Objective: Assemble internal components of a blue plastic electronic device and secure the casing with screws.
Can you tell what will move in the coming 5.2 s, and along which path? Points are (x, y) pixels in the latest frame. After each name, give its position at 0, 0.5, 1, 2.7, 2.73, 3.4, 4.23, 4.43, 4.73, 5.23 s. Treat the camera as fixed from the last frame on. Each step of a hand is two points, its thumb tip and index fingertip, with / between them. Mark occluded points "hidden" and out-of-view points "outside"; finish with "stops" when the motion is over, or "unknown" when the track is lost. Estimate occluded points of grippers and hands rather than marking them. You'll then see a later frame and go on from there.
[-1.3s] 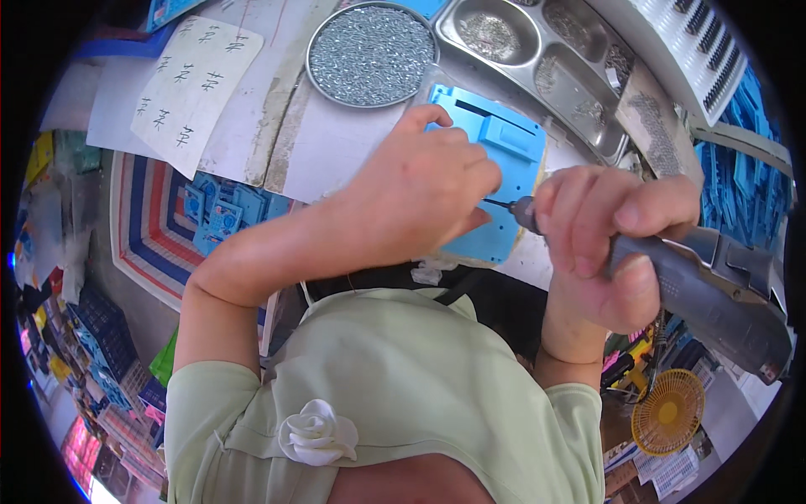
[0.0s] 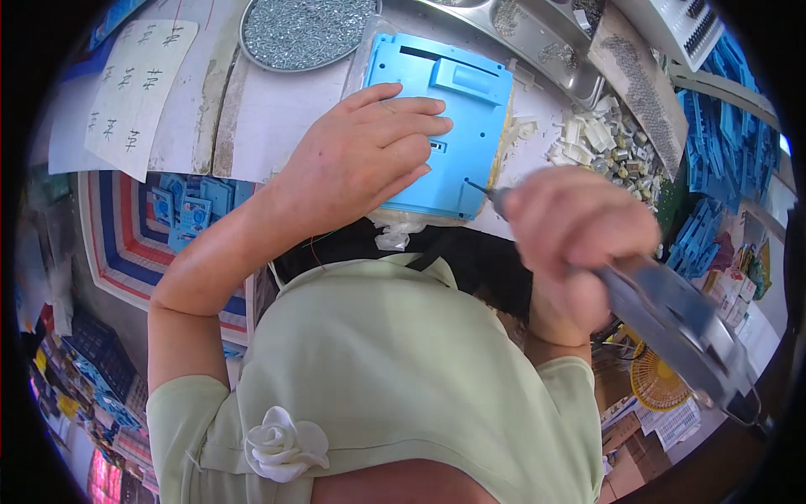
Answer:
grey electric screwdriver: (655, 309) (652, 239) (679, 105) outside outside outside (618, 24) (619, 37) (621, 71) (464, 186)
left hand: (418, 167)/(415, 154) (414, 172)/(415, 160) (412, 180)/(412, 169) (315, 24)/(298, 34) (317, 24)/(298, 35) (318, 36)/(309, 29) (373, 105)/(366, 93) (370, 113)/(360, 100) (336, 63)/(322, 52) (325, 20)/(305, 26)
right hand: (553, 305)/(571, 260) (529, 189)/(559, 178) (567, 56)/(583, 58) outside outside (367, 4)/(395, 9) (615, 90)/outside (599, 104)/outside (569, 111)/(444, 17) (331, 218)/(366, 146)

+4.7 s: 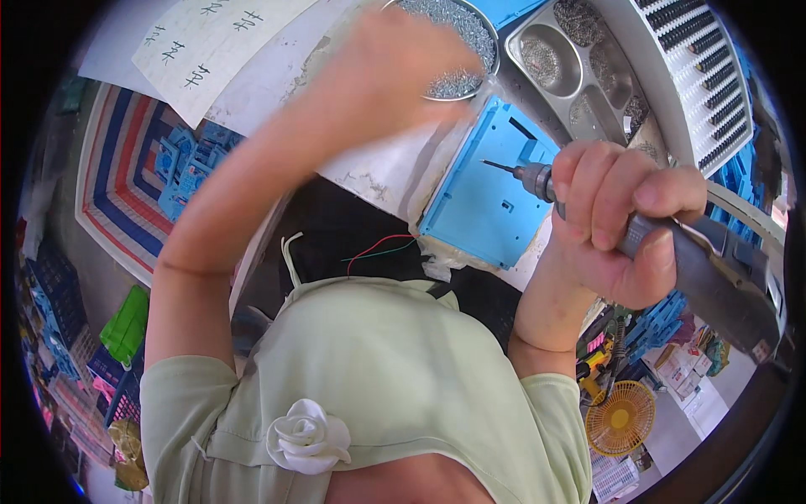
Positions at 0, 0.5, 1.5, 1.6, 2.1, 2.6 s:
grey electric screwdriver: (688, 260) (623, 276) (613, 346) (599, 349) (578, 353) (672, 311)
left hand: (454, 102)/(450, 88) (444, 52)/(421, 47) (430, 227)/(450, 200) (418, 208)/(455, 162) (450, 164)/(492, 158) (475, 212)/(494, 204)
right hand: (664, 260)/(644, 201) (526, 262)/(544, 219) (562, 349)/(560, 288) (527, 342)/(533, 288) (476, 316)/(498, 293) (644, 254)/(644, 238)

